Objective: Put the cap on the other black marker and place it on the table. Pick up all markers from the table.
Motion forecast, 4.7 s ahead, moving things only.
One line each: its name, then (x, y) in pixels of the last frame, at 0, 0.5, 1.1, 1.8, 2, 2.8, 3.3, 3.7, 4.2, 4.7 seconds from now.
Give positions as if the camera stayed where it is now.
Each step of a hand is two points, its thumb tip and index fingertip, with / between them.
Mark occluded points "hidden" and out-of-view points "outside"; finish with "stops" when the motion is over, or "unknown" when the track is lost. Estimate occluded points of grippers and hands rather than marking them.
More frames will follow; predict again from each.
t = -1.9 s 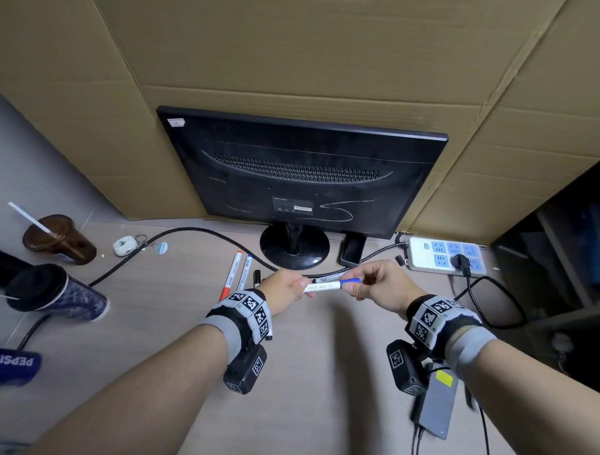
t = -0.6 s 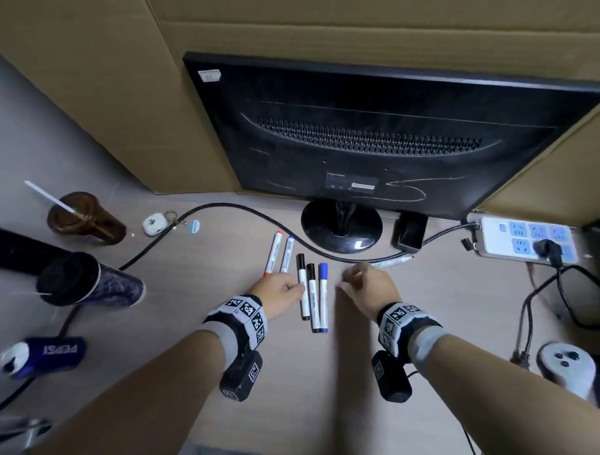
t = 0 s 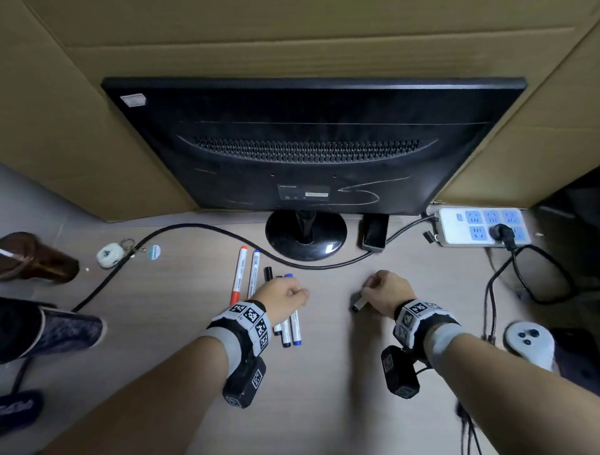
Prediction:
thin white marker with black tip: (362, 301) (362, 274) (355, 282) (361, 296) (357, 311) (371, 328) (378, 328) (382, 328) (417, 293) (367, 296)
small black marker cap: (428, 237) (428, 237) (416, 257) (396, 287) (389, 291) (392, 304) (390, 302) hidden hidden hidden
left hand: (307, 293)/(300, 305) (348, 284)/(349, 293) (343, 293)/(342, 296) (345, 292)/(342, 306) (341, 304)/(339, 320) (355, 316)/(354, 332) (356, 315)/(354, 342) (361, 313)/(357, 344) (373, 319)/(374, 313) (263, 295)/(278, 295)
right hand: (365, 290)/(365, 290) (384, 267)/(380, 264) (416, 258)/(412, 249) (397, 299)/(394, 289) (393, 304)/(391, 292) (389, 317)/(385, 304) (388, 310)/(386, 303) (387, 309)/(387, 307) (404, 222)/(401, 255) (345, 245)/(361, 263)

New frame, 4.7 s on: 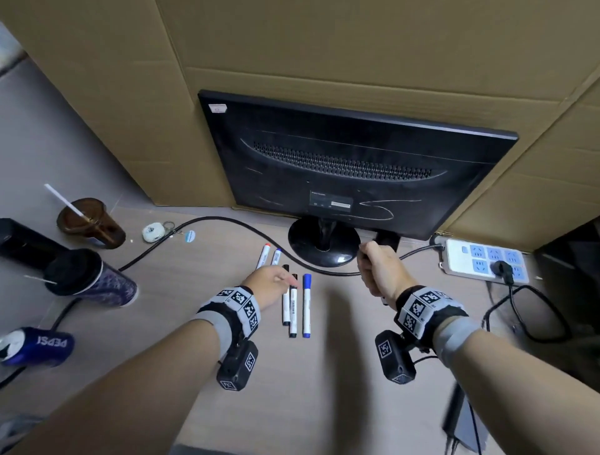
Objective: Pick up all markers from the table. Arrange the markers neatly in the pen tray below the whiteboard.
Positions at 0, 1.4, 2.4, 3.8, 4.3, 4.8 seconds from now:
thick blue-capped marker: (307, 306) (288, 297) (224, 312) outside hidden hidden
red-capped marker: (263, 257) (252, 290) (165, 347) hidden hidden hidden
slim blue-capped marker: (276, 259) (257, 296) (160, 323) hidden hidden hidden
black-capped marker: (286, 298) (277, 286) (200, 308) outside hidden hidden
black-capped marker: (293, 307) (286, 282) (226, 318) outside hidden hidden
thin white marker with black tip: (377, 286) hidden (232, 289) outside hidden hidden
small black marker cap: hidden hidden (222, 287) outside hidden hidden
left hand: (284, 281)/(297, 284) (251, 314)/(243, 305) (175, 335)/(170, 330) outside unknown
right hand: (363, 246)/(374, 262) (283, 305)/(291, 304) (215, 315)/(231, 323) outside unknown

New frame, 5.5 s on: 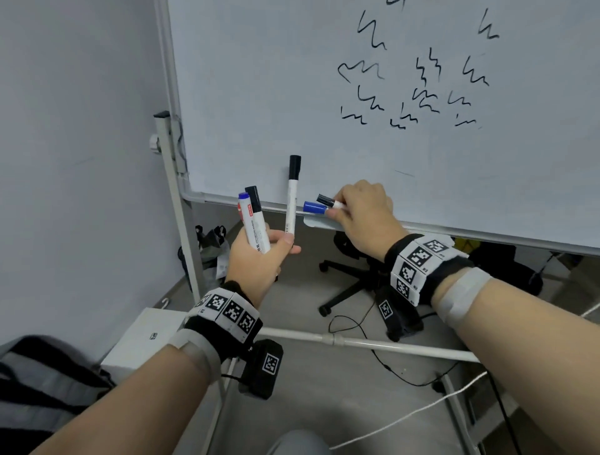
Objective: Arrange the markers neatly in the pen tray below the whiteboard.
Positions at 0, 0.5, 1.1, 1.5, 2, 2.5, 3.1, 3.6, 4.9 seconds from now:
thick blue-capped marker: (323, 210) (323, 219) (326, 216) (311, 216) (311, 216) hidden hidden hidden hidden
red-capped marker: hidden hidden hidden hidden hidden (270, 229) (313, 245) (385, 260) (359, 266)
slim blue-capped marker: (249, 226) (247, 232) (250, 231) (279, 226) (276, 229) (275, 231) (306, 241) (379, 246) (352, 259)
black-capped marker: (260, 226) (257, 233) (261, 233) (292, 230) (290, 232) (288, 232) (337, 249) (462, 231) (420, 227)
black-capped marker: (292, 197) (290, 206) (296, 204) (330, 199) (344, 202) (331, 215) (338, 216) (345, 217) (345, 217)
thin white marker with black tip: (339, 205) (333, 213) (326, 223) (330, 224) (335, 225) stops
small black marker cap: (325, 200) (319, 209) (311, 221) stops
left hand: (288, 233)/(270, 230) (285, 241)/(269, 238) (289, 239)/(273, 237) (318, 239)/(303, 236) (307, 243)/(297, 235) (305, 242)/(296, 238) (325, 221)/(342, 243) (402, 232)/(413, 249) (373, 249)/(379, 262)
right hand: (329, 207)/(337, 205) (323, 221)/(325, 205) (334, 216)/(335, 214) (327, 208)/(320, 199) (351, 208)/(348, 200) (342, 217)/(338, 208) (344, 214)/(339, 221) (432, 201)/(424, 201) (412, 226)/(410, 225)

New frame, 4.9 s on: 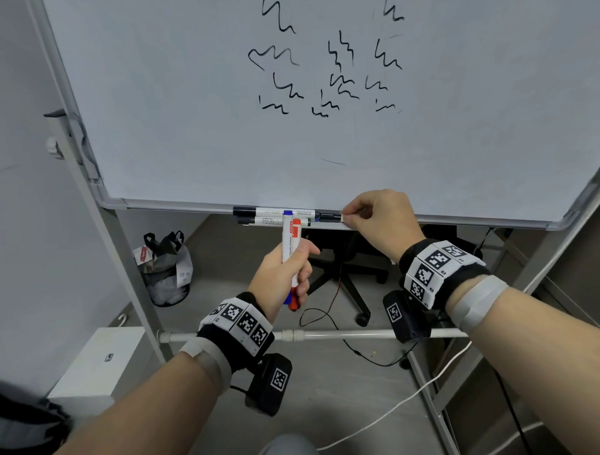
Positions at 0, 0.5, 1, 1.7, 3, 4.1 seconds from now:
red-capped marker: (295, 261) (314, 260) (384, 195) (357, 203) (358, 224) (358, 224)
slim blue-capped marker: (287, 255) (302, 252) (303, 238) (299, 241) (344, 248) (357, 213)
black-capped marker: (339, 217) (347, 218) (357, 219) (357, 219) (357, 219) hidden
left hand: (306, 243)/(315, 255) (327, 244)/(333, 267) (321, 230)/(322, 252) (305, 221)/(315, 251) (331, 247)/(339, 247) (318, 246)/(315, 234)
right hand: (346, 216)/(344, 215) (319, 226)/(316, 226) (374, 189)/(363, 179) (366, 202)/(367, 195) (352, 218)/(347, 208) (370, 215)/(366, 208)

